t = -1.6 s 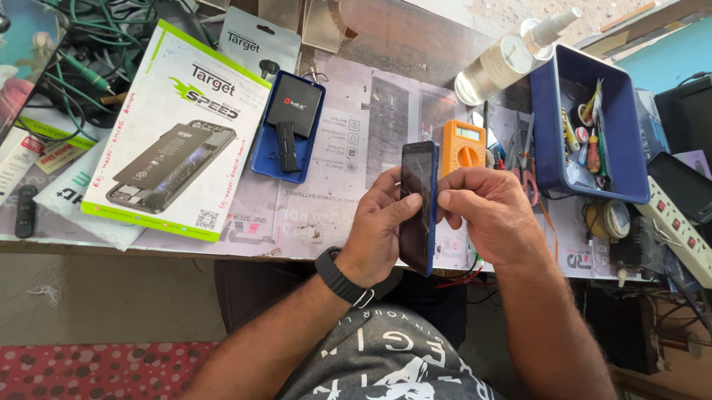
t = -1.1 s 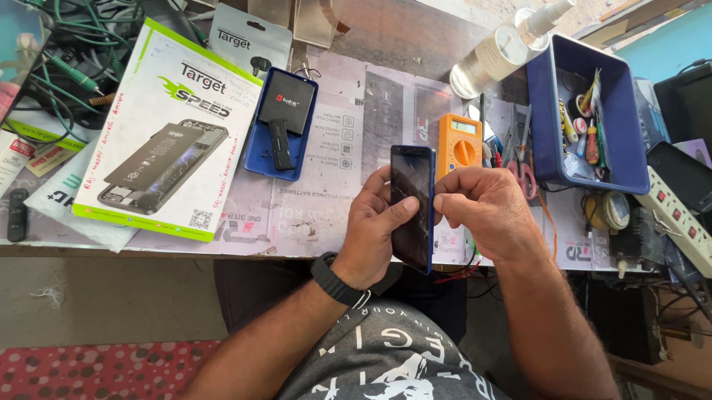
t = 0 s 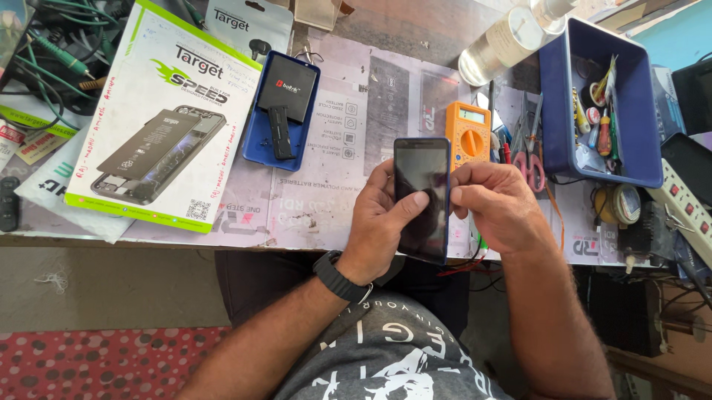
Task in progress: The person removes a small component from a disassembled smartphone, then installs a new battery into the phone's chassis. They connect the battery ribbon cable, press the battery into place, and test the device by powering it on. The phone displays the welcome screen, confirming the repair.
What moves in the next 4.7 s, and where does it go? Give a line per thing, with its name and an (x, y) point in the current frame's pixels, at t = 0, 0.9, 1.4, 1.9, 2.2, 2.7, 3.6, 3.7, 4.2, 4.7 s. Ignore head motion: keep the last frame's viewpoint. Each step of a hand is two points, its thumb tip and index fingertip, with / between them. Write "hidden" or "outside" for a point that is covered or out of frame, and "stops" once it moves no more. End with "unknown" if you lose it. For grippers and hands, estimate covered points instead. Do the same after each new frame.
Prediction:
left hand: (420, 195)/(413, 160) (421, 197)/(416, 162) (419, 197)/(417, 165) (420, 199)/(416, 164) (422, 199)/(418, 165) (403, 192)/(413, 161) (423, 202)/(420, 165) (422, 202)/(421, 166) (398, 186)/(416, 163) (398, 185)/(416, 163)
right hand: (457, 194)/(449, 190) (447, 206)/(442, 204) (448, 208)/(439, 200) (450, 210)/(442, 205) (452, 207)/(446, 207) (459, 201)/(450, 196) (455, 207)/(450, 207) (457, 207)/(448, 205) (458, 200)/(447, 197) (458, 199)/(448, 196)

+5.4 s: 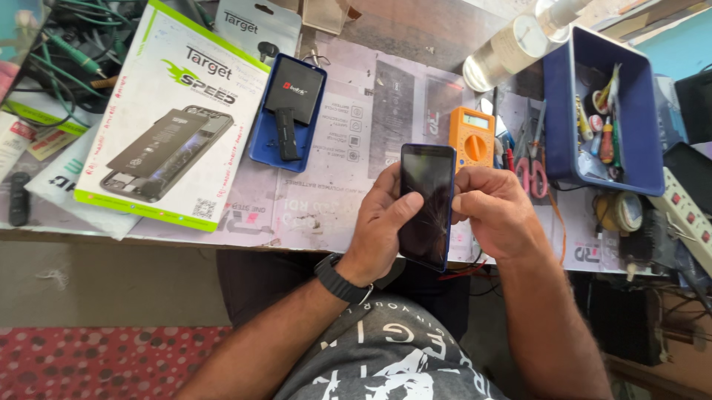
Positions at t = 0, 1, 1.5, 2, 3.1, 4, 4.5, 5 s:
blue smartphone without back cover: (426, 207) (395, 200) (402, 240) (375, 214) (380, 219) (384, 230) (382, 224) (378, 220)
black phone battery with red logo: (295, 90) (295, 90) (295, 90) (295, 90) (295, 90) (289, 105) (281, 101) (278, 87)
left hand: (415, 196)/(421, 163) (370, 169)/(414, 160) (367, 175)/(397, 164) (348, 179)/(400, 174) (347, 184)/(402, 180) (352, 193)/(406, 201) (349, 188)/(402, 199) (346, 184)/(398, 184)

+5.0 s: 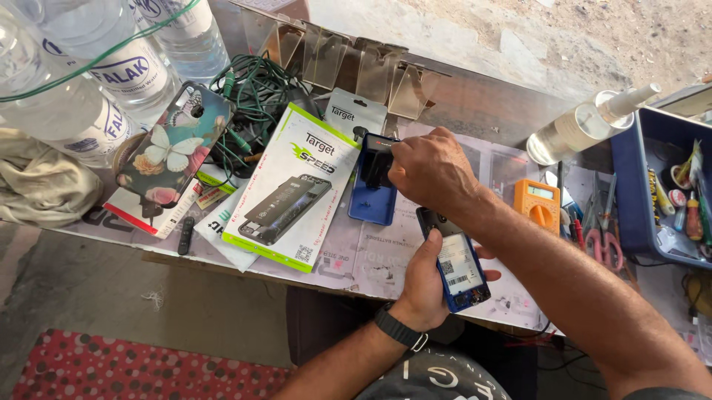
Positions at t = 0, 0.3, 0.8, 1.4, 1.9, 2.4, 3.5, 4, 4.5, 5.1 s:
black phone battery with red logo: (379, 153) (379, 154) (381, 154) (382, 154) (385, 157) (386, 159) (398, 153) (437, 154) (483, 251) (484, 279)
left hand: (429, 229)/(472, 232) (428, 228)/(470, 231) (428, 227)/(471, 230) (428, 226)/(467, 225) (430, 226)/(469, 223) (430, 226)/(468, 223) (429, 228)/(469, 225) (429, 228)/(471, 227) (421, 226)/(472, 229) (417, 227)/(460, 217)
right hand: (398, 166)/(406, 167) (396, 165)/(402, 164) (398, 167)/(406, 163) (403, 174)/(402, 170) (403, 184)/(397, 151) (403, 183)/(391, 144) (413, 151)/(418, 143) (455, 152)/(452, 135) (502, 240)/(511, 215) (503, 267)/(494, 258)

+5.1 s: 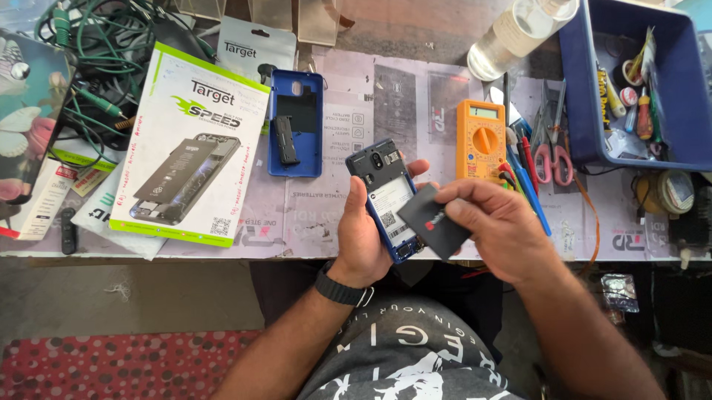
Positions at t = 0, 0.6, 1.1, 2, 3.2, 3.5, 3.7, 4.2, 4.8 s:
black phone battery with red logo: (435, 221) (409, 220) (409, 218) (404, 217) (402, 224) (403, 225) (404, 224) (395, 221) (396, 224)
left hand: (347, 178)/(400, 156) (357, 181)/(402, 163) (357, 182)/(405, 165) (349, 182)/(377, 148) (347, 187)/(371, 150) (349, 188)/(377, 153) stops
right hand: (454, 205)/(444, 196) (426, 256)/(415, 213) (424, 253)/(417, 218) (428, 242)/(420, 226) (407, 264)/(411, 218) (402, 266)/(410, 221) (400, 267)/(410, 223) (391, 272)/(400, 222) (421, 239)/(413, 202)

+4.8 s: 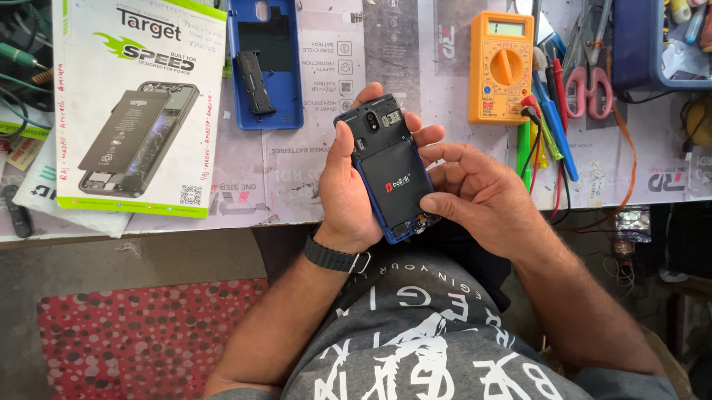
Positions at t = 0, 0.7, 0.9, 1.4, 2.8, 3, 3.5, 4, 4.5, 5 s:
blue smartphone without back cover: (389, 169) (440, 133) (438, 136) (440, 136) (414, 171) (421, 169) stops
black phone battery with red logo: (397, 183) (441, 149) (440, 149) (442, 151) hidden hidden hidden hidden hidden hidden
left hand: (334, 126)/(377, 94) (436, 184)/(420, 124) (436, 178)/(425, 127) (431, 183)/(423, 131) (398, 136)/(412, 89) (407, 143)/(404, 86) (414, 148)/(399, 86) stops
right hand: (428, 201)/(420, 154) (467, 178)/(476, 126) (464, 181)/(473, 127) (463, 184)/(479, 124) (435, 160)/(427, 148) (440, 156)/(433, 143) (442, 155)/(438, 145) (442, 153)/(439, 145) stops

